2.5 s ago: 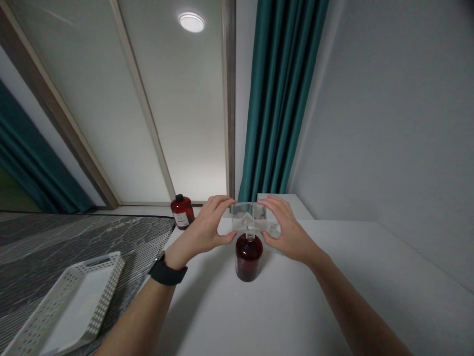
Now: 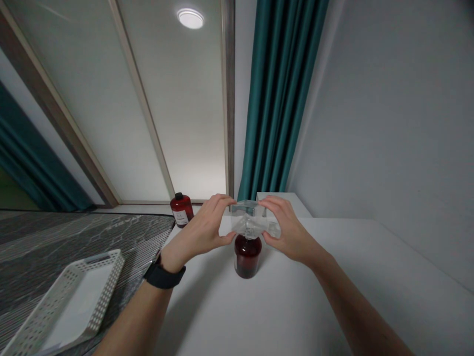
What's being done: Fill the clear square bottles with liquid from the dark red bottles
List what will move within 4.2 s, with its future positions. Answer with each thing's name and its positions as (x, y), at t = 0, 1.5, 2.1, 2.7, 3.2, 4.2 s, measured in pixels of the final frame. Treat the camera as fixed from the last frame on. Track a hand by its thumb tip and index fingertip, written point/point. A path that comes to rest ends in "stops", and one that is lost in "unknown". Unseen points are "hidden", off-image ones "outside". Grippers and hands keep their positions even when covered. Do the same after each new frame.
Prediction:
right hand: (266, 229)/(256, 204) (268, 227)/(255, 207) (264, 227)/(255, 199) (261, 227)/(254, 200) (264, 228)/(258, 195) (261, 227)/(252, 211)

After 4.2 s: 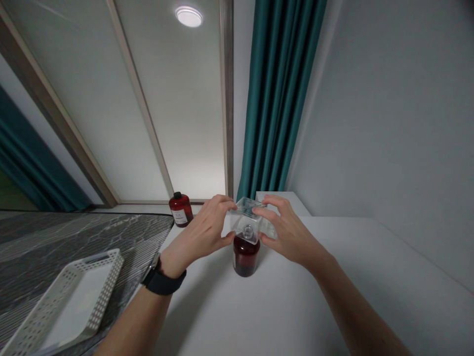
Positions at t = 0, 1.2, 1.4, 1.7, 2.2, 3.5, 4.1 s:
clear square bottle: (247, 219) (245, 209) (242, 209) (230, 204) (217, 215) (223, 241) (223, 241)
dark red bottle with white label: (246, 255) (246, 255) (246, 255) (246, 255) (246, 255) (246, 255) (251, 267)
left hand: (232, 229)/(239, 211) (241, 230)/(238, 199) (240, 226)/(235, 199) (229, 219)/(221, 194) (216, 226)/(206, 209) (209, 244)/(203, 226) (251, 277)/(242, 243)
right hand: (261, 228)/(252, 212) (256, 211)/(265, 193) (253, 214)/(264, 192) (267, 213)/(264, 200) (253, 259)/(262, 236) (269, 262)/(265, 237) (291, 247)/(287, 234)

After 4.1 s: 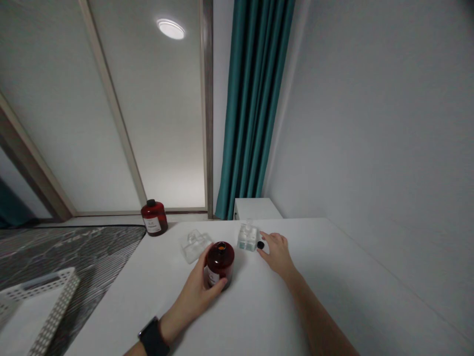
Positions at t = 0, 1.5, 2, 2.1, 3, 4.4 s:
dark red bottle with white label: (219, 265) (215, 273) (218, 277) stops
black bottle cap: (261, 244) (244, 247) (225, 256) stops
left hand: (221, 276)/(214, 245) (211, 278)/(213, 253) (218, 286)/(214, 260) (216, 285)/(214, 262) (216, 284)/(213, 255) (215, 284)/(224, 256)
right hand: (261, 247)/(257, 235) (250, 241)/(247, 250) (229, 258)/(228, 256) (226, 258)/(223, 258) (225, 262)/(223, 254) (226, 261)/(230, 237)

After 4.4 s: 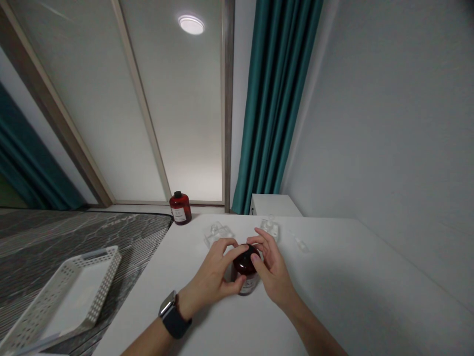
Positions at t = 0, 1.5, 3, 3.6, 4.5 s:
left hand: (240, 274)/(249, 248) (241, 275)/(249, 249) (240, 275)/(244, 243) (244, 283)/(242, 246) (248, 281)/(246, 247)
right hand: (252, 253)/(254, 231) (251, 255)/(249, 233) (252, 256)/(249, 234) (251, 256)/(247, 236) (254, 255)/(248, 239)

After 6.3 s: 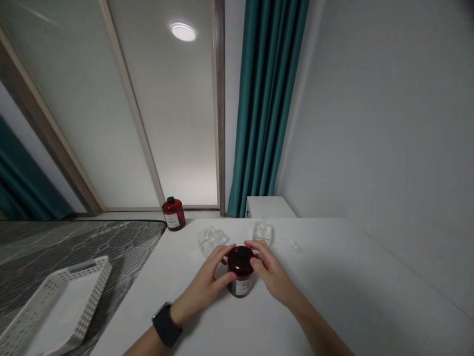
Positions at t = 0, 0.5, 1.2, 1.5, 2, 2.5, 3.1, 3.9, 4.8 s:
clear square bottle: (213, 240) (213, 240) (213, 240) (211, 240) (205, 258) (204, 268) (220, 269) (244, 266) (243, 268)
dark red bottle with white label: (241, 271) (242, 271) (243, 263) (244, 262) (239, 257) (227, 233) stops
black bottle cap: (242, 253) (242, 253) (244, 246) (245, 245) (241, 239) (228, 216) stops
white pump top with tube: (294, 245) (294, 245) (294, 245) (294, 245) (294, 245) (294, 245) (294, 245) (296, 245) (273, 251)
left hand: (235, 271)/(238, 246) (216, 254)/(219, 243) (204, 246)/(196, 225) (207, 247)/(206, 230) (199, 268)/(200, 249) (198, 280)/(201, 257) (213, 281)/(214, 257) (236, 277)/(233, 257) (233, 279)/(233, 254)
right hand: (251, 257)/(245, 244) (240, 287)/(239, 249) (242, 274)/(246, 242) (243, 274)/(246, 242) (238, 267)/(243, 237) (224, 238)/(230, 219) (253, 256)/(247, 241) (292, 247)/(298, 245) (273, 255)/(272, 250)

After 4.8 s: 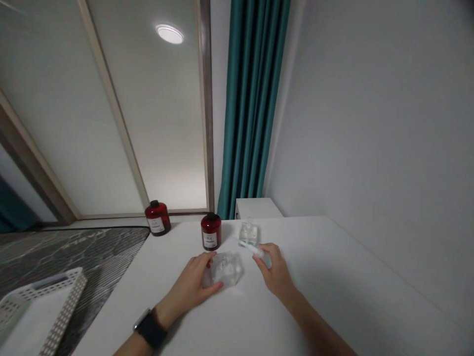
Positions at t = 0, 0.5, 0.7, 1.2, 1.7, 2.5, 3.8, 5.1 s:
white pump top with tube: (256, 250) (248, 252) (246, 257) (250, 257) (239, 259) (223, 261) stops
right hand: (256, 255)/(257, 250) (253, 257)/(248, 250) (252, 259)/(247, 252) (256, 260)/(253, 253) (248, 260)/(241, 250) (227, 267)/(220, 249) (227, 267)/(231, 241) (226, 272)/(227, 244)

